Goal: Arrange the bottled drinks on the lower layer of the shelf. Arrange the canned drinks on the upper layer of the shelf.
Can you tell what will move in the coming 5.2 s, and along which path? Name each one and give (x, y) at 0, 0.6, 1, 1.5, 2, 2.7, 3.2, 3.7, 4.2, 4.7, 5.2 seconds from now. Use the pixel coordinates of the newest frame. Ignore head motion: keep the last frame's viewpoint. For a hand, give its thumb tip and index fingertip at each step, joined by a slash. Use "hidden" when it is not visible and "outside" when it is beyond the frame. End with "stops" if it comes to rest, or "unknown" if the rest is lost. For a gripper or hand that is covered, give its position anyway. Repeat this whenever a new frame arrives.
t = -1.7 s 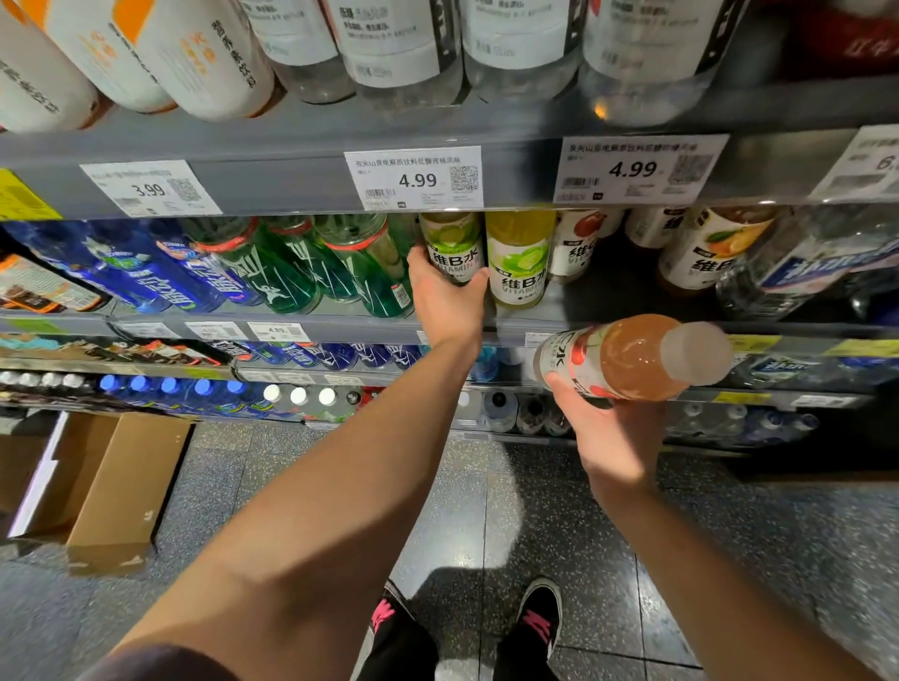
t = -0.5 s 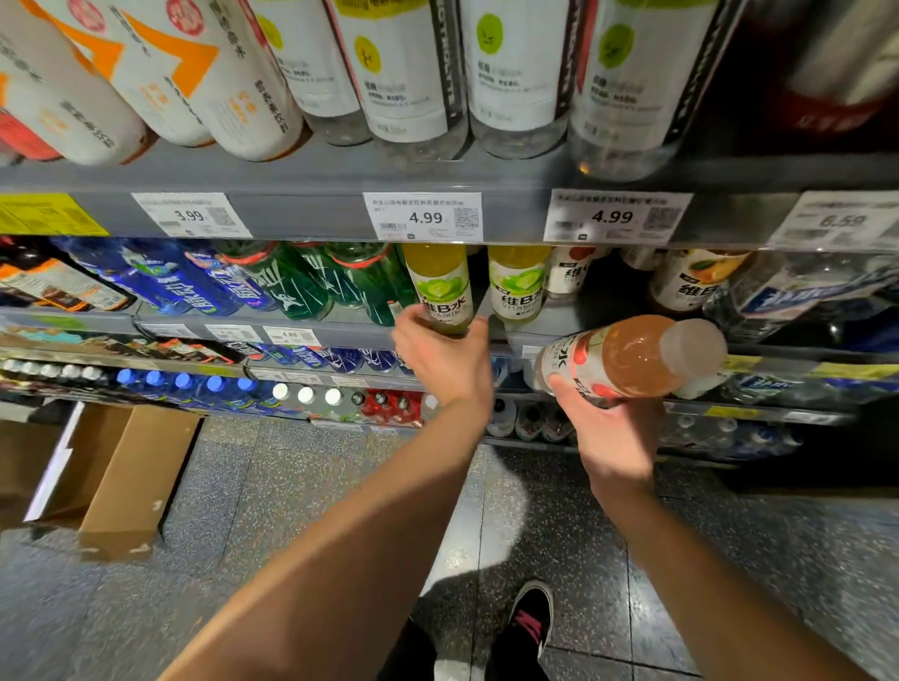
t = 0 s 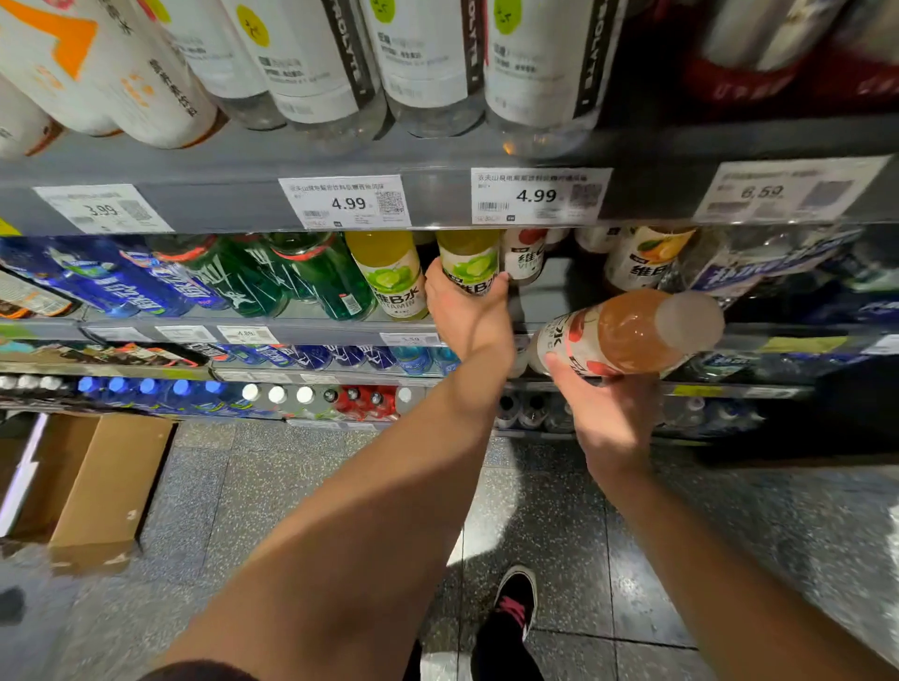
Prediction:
yellow lime vitamin drink bottle: (471, 263) (447, 267) (443, 264) (443, 264) (443, 264) (443, 264) (443, 264) (443, 264) (443, 264) hidden hidden
peach vitamin drink bottle: (622, 337) (612, 329) (632, 314) (662, 335) (601, 273) (567, 270) stops
peach vitamin drink bottle: (525, 254) (525, 254) (525, 254) (519, 239) (505, 263) (503, 271) stops
left hand: (506, 271)/(448, 263) (484, 289)/(437, 276) (543, 296)/(497, 280) (547, 248)/(493, 243) (539, 292)/(493, 266) (507, 322)/(477, 293) (459, 344)/(407, 302) outside unknown
right hand: (547, 357)/(578, 343) (541, 348)/(580, 330) (563, 335)/(616, 321) (587, 349)/(623, 344) (552, 292)/(607, 282) (543, 307)/(582, 274) (490, 325)/(513, 316) outside unknown

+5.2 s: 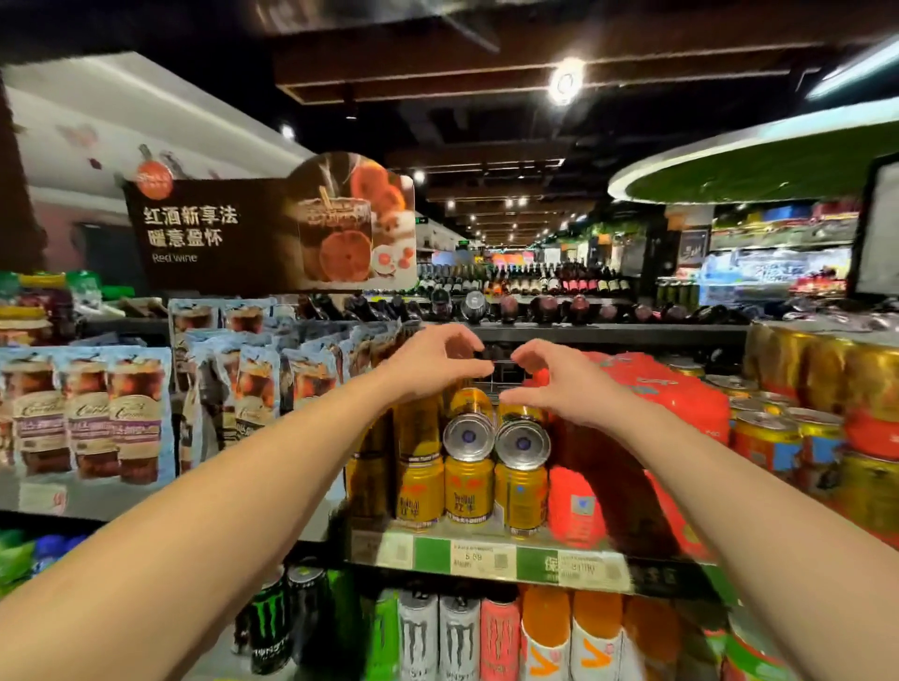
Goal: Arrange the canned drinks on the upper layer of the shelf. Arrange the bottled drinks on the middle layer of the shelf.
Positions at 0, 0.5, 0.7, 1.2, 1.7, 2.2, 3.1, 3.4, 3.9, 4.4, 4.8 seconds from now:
gold Red Bull can: (523, 435) (522, 433) (523, 434) (524, 418) (519, 416) (519, 425) stops
left hand: (494, 367)/(482, 353) (497, 401)/(472, 395) (495, 401)/(467, 401) (492, 404)/(462, 380) (488, 416)/(457, 377) (487, 430)/(471, 388) (507, 416)/(487, 383) (525, 490)/(504, 474) (570, 670)/(543, 657) (571, 663)/(535, 637) (574, 663)/(532, 632)
right hand: (499, 400)/(510, 360) (484, 407)/(531, 409) (487, 413)/(518, 399) (497, 423)/(518, 384) (496, 429)/(511, 378) (499, 441)/(510, 392) (512, 448)/(515, 388) (529, 494)/(542, 448) (628, 668)/(642, 645) outside/(668, 665) (649, 677)/(671, 661)

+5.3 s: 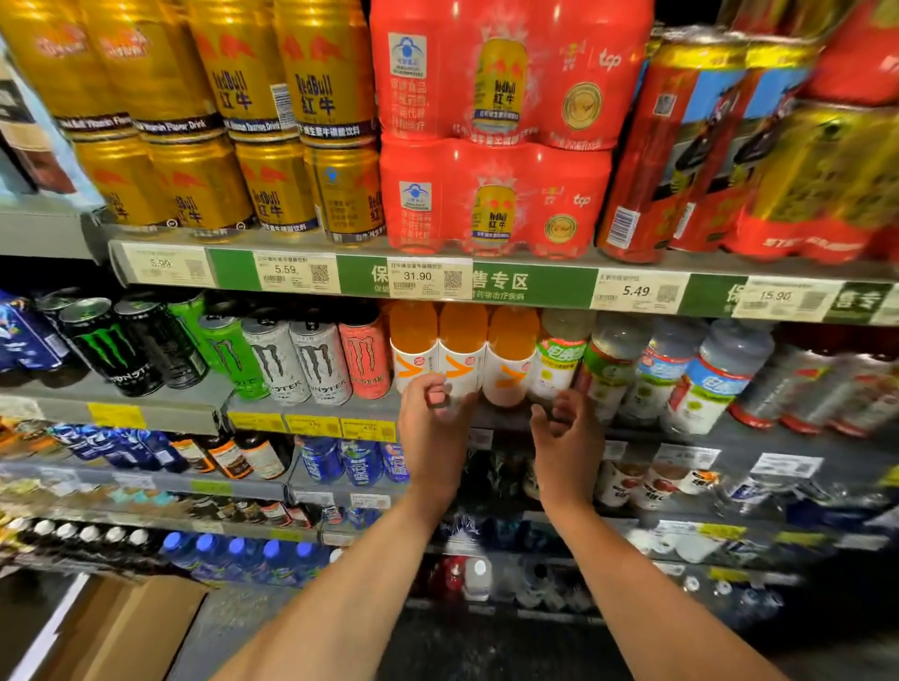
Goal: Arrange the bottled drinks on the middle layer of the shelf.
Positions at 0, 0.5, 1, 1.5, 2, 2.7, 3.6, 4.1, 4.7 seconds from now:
left hand: (474, 395)/(449, 383) (596, 413)/(584, 395) (628, 390)/(584, 369) (654, 396)/(591, 372) (672, 402)/(592, 376) (805, 447)/(779, 434) (841, 418)/(786, 380) (801, 404)/(753, 371) (786, 402)/(744, 370)
right hand: (535, 406)/(556, 394) (679, 415)/(714, 409) (692, 405)/(733, 380) (683, 396)/(722, 374) (684, 408)/(720, 380) (858, 440)/(883, 432) (875, 421)/outside (865, 414)/(887, 389) (852, 413)/(883, 387)

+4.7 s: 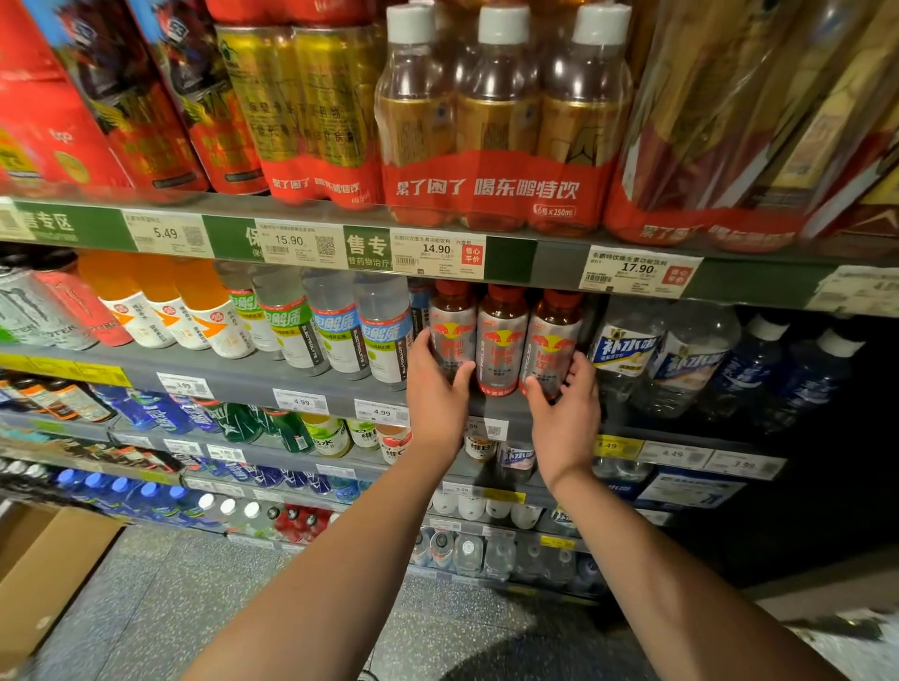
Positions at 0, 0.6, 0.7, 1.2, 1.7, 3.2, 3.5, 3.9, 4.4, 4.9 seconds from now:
left hand: (471, 363)/(435, 329) (487, 382)/(453, 350) (495, 387)/(468, 358) (602, 414)/(584, 377) (636, 384)/(598, 349) (477, 558)/(463, 530) (502, 522)/(490, 518) (518, 475)/(495, 455) (518, 454)/(506, 446) (439, 468)/(415, 462)
right hand: (530, 376)/(571, 351) (547, 392)/(571, 374) (559, 403)/(586, 385) (662, 414)/(679, 401) (673, 410)/(692, 378) (528, 547)/(542, 535) (551, 521)/(561, 510) (543, 483)/(561, 464) (531, 477)/(554, 457) (483, 487)/(493, 472)

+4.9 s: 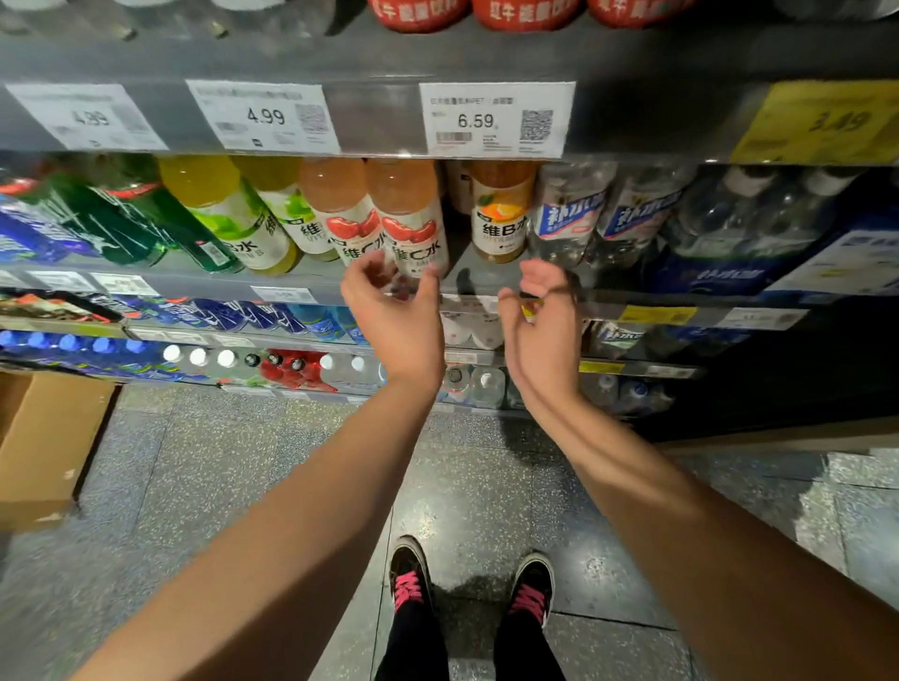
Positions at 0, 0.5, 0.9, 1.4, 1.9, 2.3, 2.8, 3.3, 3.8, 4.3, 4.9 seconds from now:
yellow lime vitamin drink bottle: (232, 216) (232, 216) (232, 216) (232, 216) (232, 216) (232, 216) (238, 209) (258, 206) (282, 200) (296, 211) (296, 211)
yellow lime vitamin drink bottle: (294, 209) (294, 209) (294, 209) (294, 209) (294, 209) (294, 209) (312, 206) (330, 208) (346, 210) (362, 224) (362, 224)
peach vitamin drink bottle: (410, 219) (407, 220) (425, 218) (436, 212) (447, 216) stops
peach vitamin drink bottle: (348, 215) (353, 217) (364, 211) (379, 204) (386, 209) stops
green sports drink bottle: (169, 215) (169, 215) (169, 215) (169, 215) (169, 215) (169, 215) (169, 215) (169, 215) (169, 215) (169, 215) (189, 208)
left hand: (430, 268)/(388, 262) (386, 256)/(347, 236) (392, 245)/(354, 218) (401, 235)/(368, 212) (354, 253)/(331, 232) (264, 246)/(214, 228) (269, 240)/(225, 221) (280, 237)/(242, 213) (295, 226)/(260, 205) (184, 264)/(165, 245) (105, 233)/(69, 209)
right hand: (507, 292)/(521, 269) (399, 274)/(438, 242) (405, 247)/(463, 230) (416, 232)/(472, 232) (417, 248)/(451, 247) (296, 261)/(336, 249) (294, 250)/(347, 217) (296, 240)/(361, 217) (307, 233)/(379, 227) (214, 255)/(258, 243) (148, 234)/(218, 221)

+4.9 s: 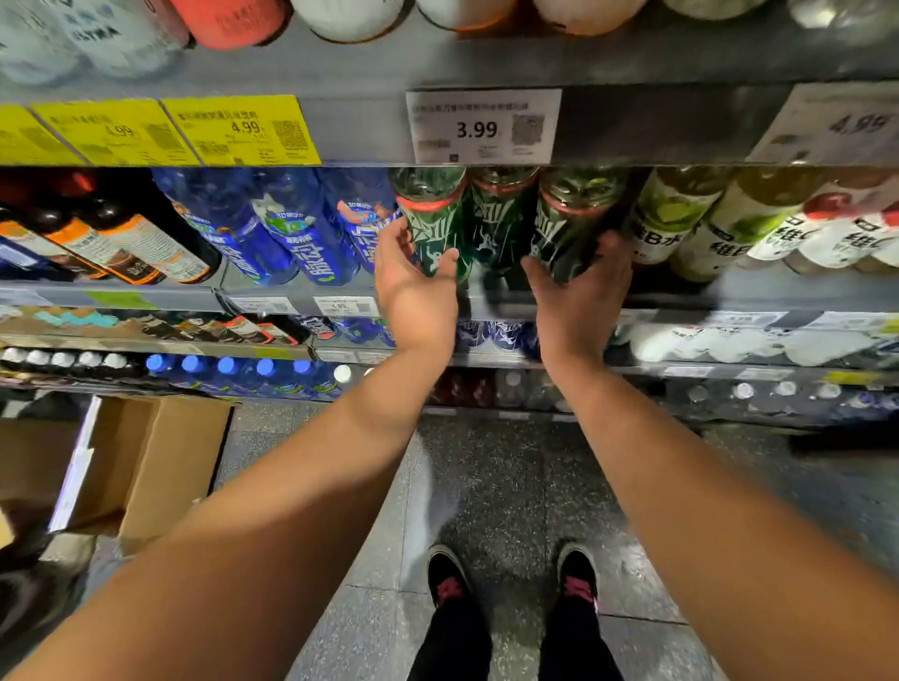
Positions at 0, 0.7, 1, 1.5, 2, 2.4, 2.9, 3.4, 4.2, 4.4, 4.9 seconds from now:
blue Mizone bottle with pink label: (362, 218) (362, 218) (362, 218) (362, 218) (362, 218) (362, 218) (370, 225) (371, 225) (376, 230) stops
left hand: (456, 255)/(410, 228) (458, 249)/(410, 229) (455, 247)/(411, 225) (463, 246)/(419, 217) (417, 282)/(369, 258) (330, 282)/(289, 255) (328, 255)/(281, 235) (325, 242)/(286, 225) (276, 245)/(219, 221) (283, 246)/(233, 222) (288, 263)/(239, 223)
right hand: (521, 255)/(591, 238) (515, 244)/(599, 220) (545, 249)/(605, 220) (546, 248)/(612, 211) (507, 281)/(547, 249) (388, 287)/(424, 259) (345, 255)/(407, 227) (341, 245)/(402, 231) (348, 255)/(422, 232) (355, 251)/(425, 228) (354, 256)/(418, 234)

